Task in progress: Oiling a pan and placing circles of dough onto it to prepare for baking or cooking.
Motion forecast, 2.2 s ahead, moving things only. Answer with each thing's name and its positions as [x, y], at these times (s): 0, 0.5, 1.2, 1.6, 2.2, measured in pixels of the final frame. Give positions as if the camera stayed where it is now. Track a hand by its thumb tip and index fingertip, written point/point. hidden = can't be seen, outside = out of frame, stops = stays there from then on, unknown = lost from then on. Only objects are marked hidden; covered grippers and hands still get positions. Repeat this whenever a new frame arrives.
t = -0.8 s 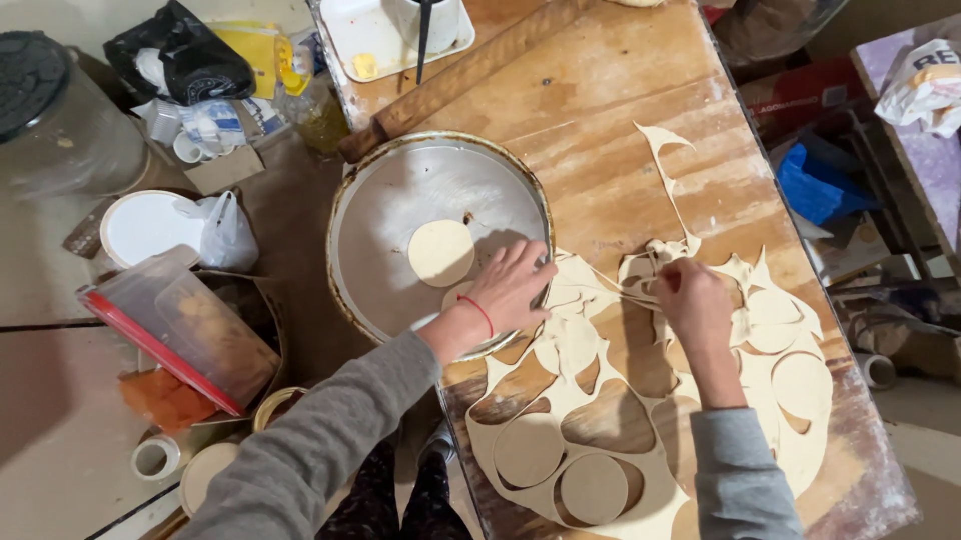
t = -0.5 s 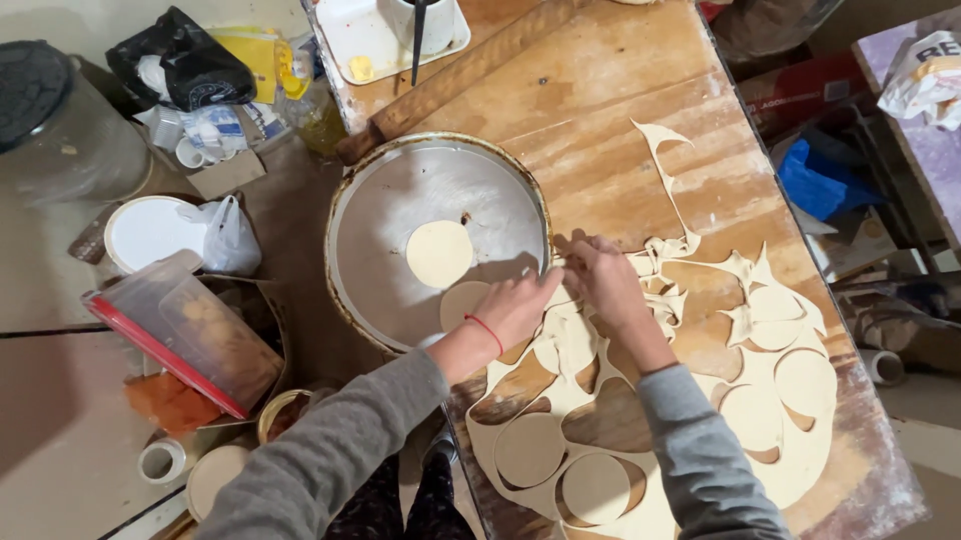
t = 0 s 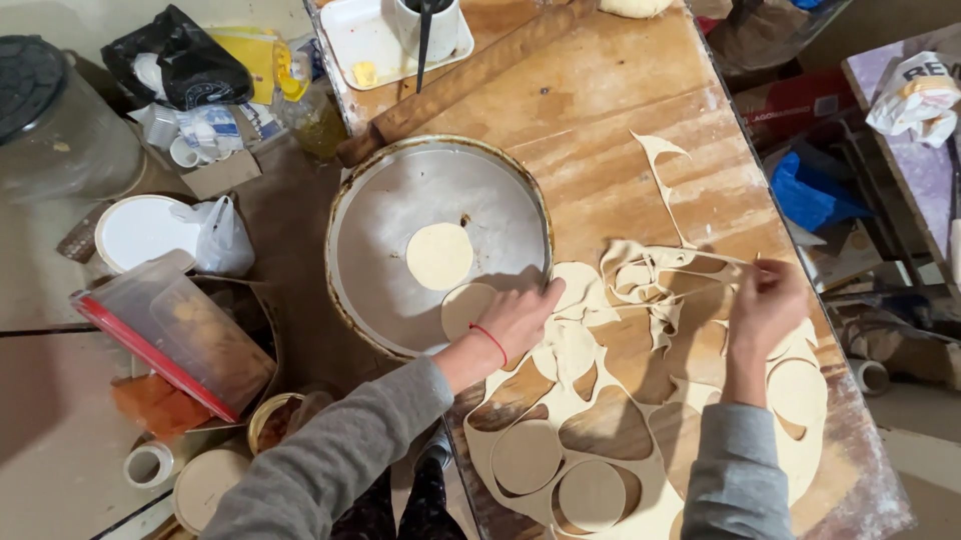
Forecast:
cut dough circle: [575, 287] [579, 291] [590, 279] [577, 264] [541, 272]
left hand: [536, 314]/[551, 290] [580, 264]/[587, 249] [622, 262]/[608, 249] [581, 244]/[571, 235] [532, 256]/[529, 234]
right hand: [744, 264]/[745, 264] [614, 290]/[609, 266] [616, 289]/[612, 279] [636, 289]/[631, 288] [574, 262]/[556, 257]

